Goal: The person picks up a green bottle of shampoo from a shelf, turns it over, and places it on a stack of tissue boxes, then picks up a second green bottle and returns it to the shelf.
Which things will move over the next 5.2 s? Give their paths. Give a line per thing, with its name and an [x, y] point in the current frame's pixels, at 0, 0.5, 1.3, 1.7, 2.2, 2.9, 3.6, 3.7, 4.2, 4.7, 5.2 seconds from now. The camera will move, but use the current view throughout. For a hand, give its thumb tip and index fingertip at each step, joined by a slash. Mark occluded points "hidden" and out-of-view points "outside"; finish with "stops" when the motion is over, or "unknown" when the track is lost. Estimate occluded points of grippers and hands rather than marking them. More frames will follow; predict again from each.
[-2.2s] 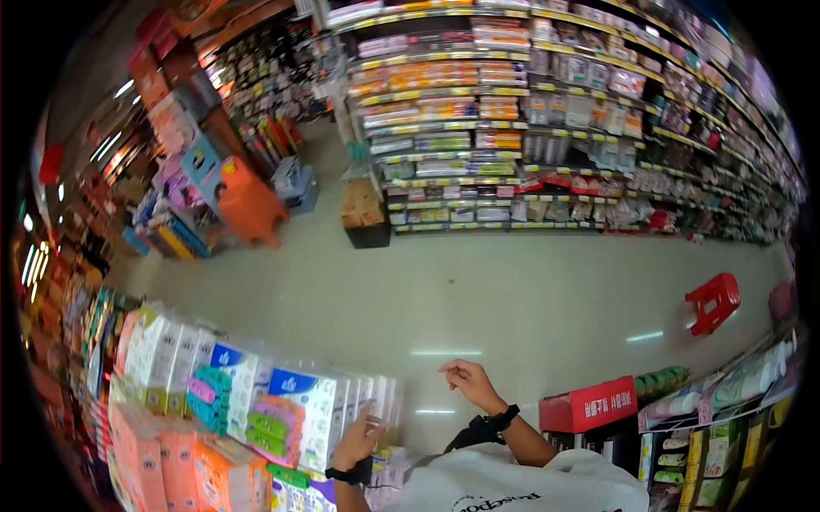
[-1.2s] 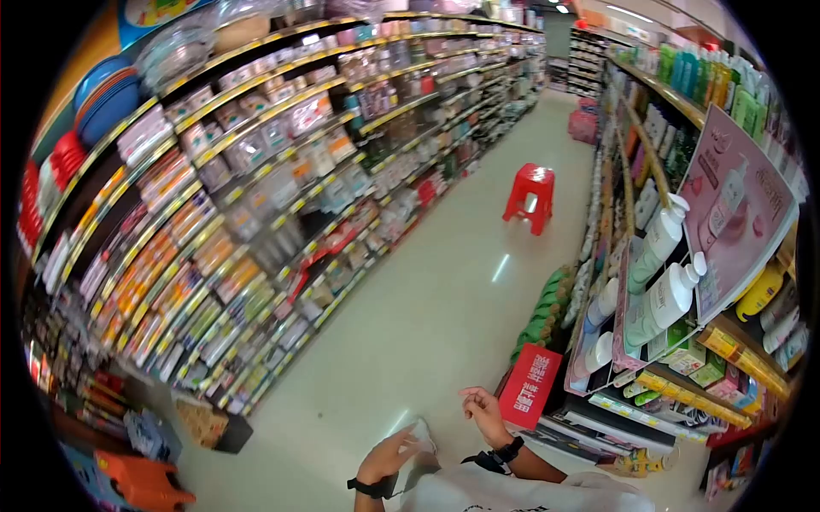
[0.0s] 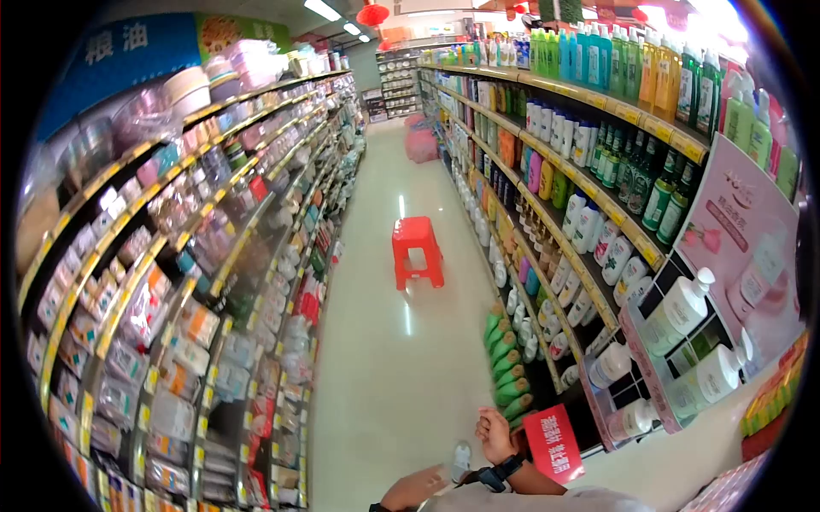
left hand: [443, 484]/[439, 467] [423, 382]/[426, 372] [367, 272]/[368, 270] [387, 243]/[391, 240] [416, 196]/[417, 200] [458, 118]/[469, 123] [497, 94]/[506, 98] [498, 95]/[508, 100] [498, 95]/[507, 99] [502, 99]/[510, 98] [497, 110]/[508, 111]
right hand: [482, 413]/[480, 411] [462, 336]/[462, 336] [443, 214]/[449, 216] [473, 195]/[474, 199] [495, 157]/[492, 159] [495, 110]/[497, 112] [507, 101]/[519, 102] [506, 101]/[518, 103] [509, 101]/[517, 103] [503, 94]/[508, 97] [496, 105]/[506, 107]

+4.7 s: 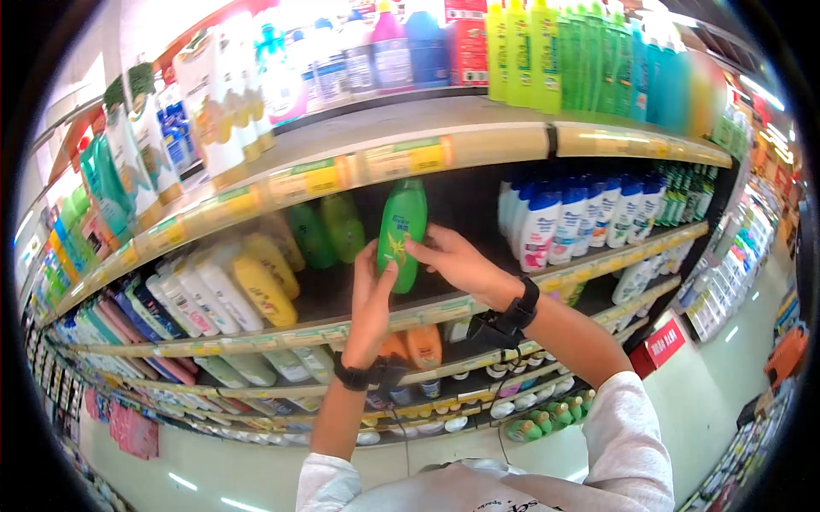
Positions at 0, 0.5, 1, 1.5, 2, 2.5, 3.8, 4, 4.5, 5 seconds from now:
dark green shampoo bottle: [402, 237] [593, 276] [716, 333] [742, 363] [729, 362] [738, 365] [754, 290] [753, 280] [743, 264] [737, 239]
left hand: [393, 262]/[380, 241] [588, 294]/[579, 268] [714, 348]/[713, 326] [738, 375]/[738, 361] [724, 360]/[720, 362] [745, 361]/[741, 362] [759, 283]/[753, 286] [757, 270]/[753, 272] [747, 258]/[742, 258] [741, 235]/[738, 234]
right hand: [406, 244]/[398, 238] [611, 283]/[597, 261] [723, 347]/[718, 341] [743, 385]/[741, 373] [739, 373]/[734, 367] [747, 365]/[738, 370] [759, 291]/[756, 292] [756, 283]/[754, 282] [748, 262]/[746, 262] [744, 239]/[742, 237]

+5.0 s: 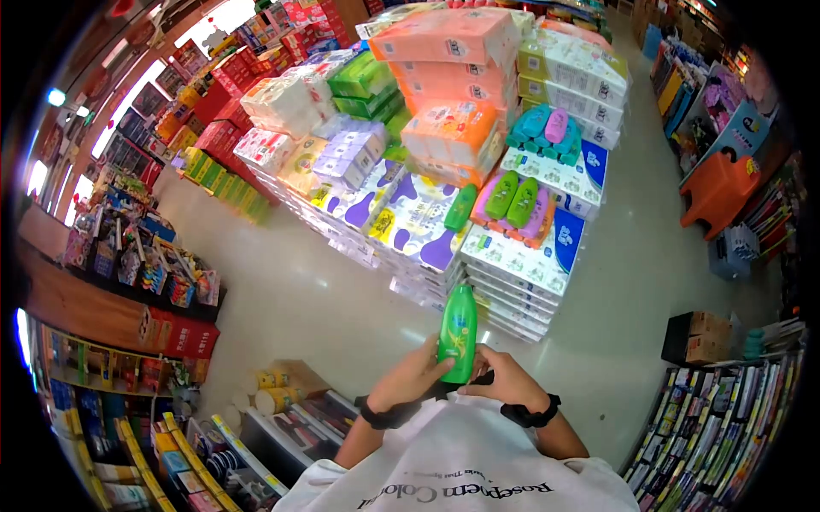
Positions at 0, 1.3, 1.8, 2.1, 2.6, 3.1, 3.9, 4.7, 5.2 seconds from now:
dark green shampoo bottle: [457, 334] [444, 207] [444, 200] [444, 200] [444, 200] [444, 200] [444, 200] [444, 200] hidden
lime green shampoo bottle: [502, 195] [502, 195] [502, 195] [502, 195] [503, 199] [490, 213] [492, 239] [422, 348] [439, 420]
left hand: [451, 364]/[448, 335] [434, 210]/[435, 199] [438, 193]/[435, 182] [475, 201]/[476, 192] [493, 209]/[487, 195] [484, 226]/[480, 214] [468, 247]/[488, 234] [394, 332]/[416, 336] [418, 403]/[439, 410]
right hand: [461, 393]/[463, 356] [429, 218]/[445, 190] [460, 214]/[464, 214] [499, 214]/[492, 220] [501, 216]/[486, 223] [492, 234]/[491, 231] [481, 255]/[496, 241] [388, 354]/[419, 352] [397, 432]/[419, 437]

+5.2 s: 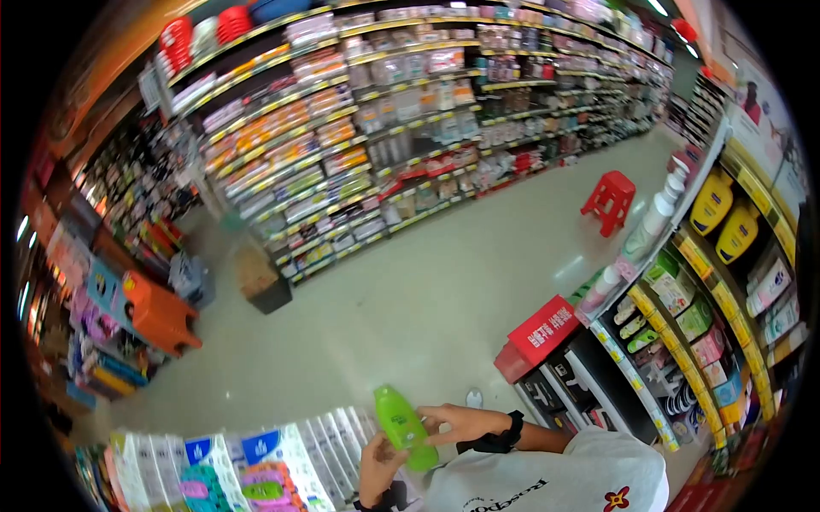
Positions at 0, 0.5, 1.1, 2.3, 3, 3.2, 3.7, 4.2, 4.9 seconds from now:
lime green shampoo bottle: [405, 428] [473, 329] [497, 232] [532, 150] [571, 151] [583, 141] [607, 121] [640, 127] [679, 138]
left hand: [406, 451]/[398, 435] [466, 348]/[465, 335] [489, 238]/[491, 231] [515, 150]/[524, 145] [559, 146]/[565, 150] [570, 137]/[577, 140] [596, 117]/[602, 120] [630, 122]/[635, 125] [669, 135]/[674, 137]
right hand: [426, 443]/[416, 428] [488, 336]/[478, 325] [505, 235]/[499, 236] [529, 150]/[533, 150] [568, 152]/[578, 150] [580, 142]/[588, 141] [600, 122]/[610, 124] [633, 125]/[643, 127] [672, 137]/[680, 138]

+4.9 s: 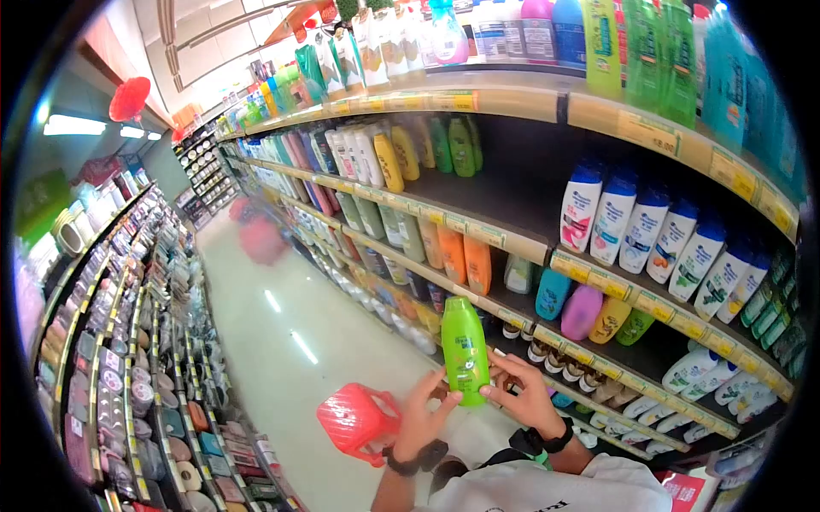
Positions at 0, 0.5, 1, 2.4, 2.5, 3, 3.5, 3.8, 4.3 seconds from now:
lime green shampoo bottle: [465, 351] [430, 229] [419, 173] [429, 153] [425, 151] [430, 153] [441, 152] [455, 149] [447, 148]
left hand: [456, 394]/[449, 368] [423, 265]/[418, 234] [407, 199]/[406, 169] [421, 157]/[423, 156] [416, 154]/[420, 157] [425, 170]/[423, 159] [439, 170]/[441, 162] [455, 172]/[452, 163] [432, 165]/[445, 162]
right hand: [484, 393]/[486, 352] [441, 264]/[451, 241] [421, 190]/[433, 177] [450, 137]/[456, 140] [445, 131]/[450, 133] [458, 176]/[464, 172] [431, 178]/[443, 164] [443, 175]/[453, 164] [445, 169]/[472, 157]

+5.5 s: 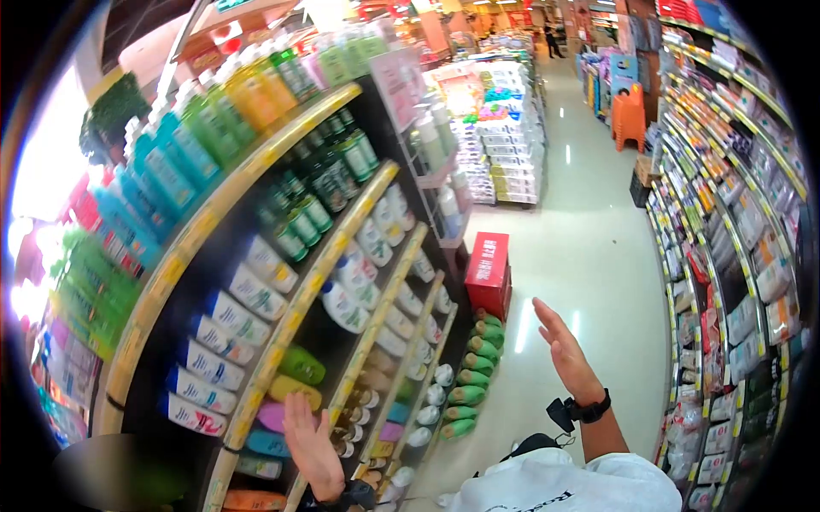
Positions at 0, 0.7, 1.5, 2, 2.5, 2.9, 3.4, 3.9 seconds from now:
left hand: [283, 424]/[290, 395] [412, 271]/[417, 272] [513, 172]/[516, 180] [527, 130]/[530, 139] [508, 136]/[513, 141] [494, 113]/[500, 114] [483, 124]/[485, 124] [485, 111]/[486, 111]
right hand: [557, 343]/[540, 301] [642, 259]/[630, 241] [585, 168]/[583, 176] [583, 133]/[582, 139] [550, 124]/[546, 129] [531, 110]/[527, 113] [523, 124]/[522, 124] [501, 111]/[500, 112]

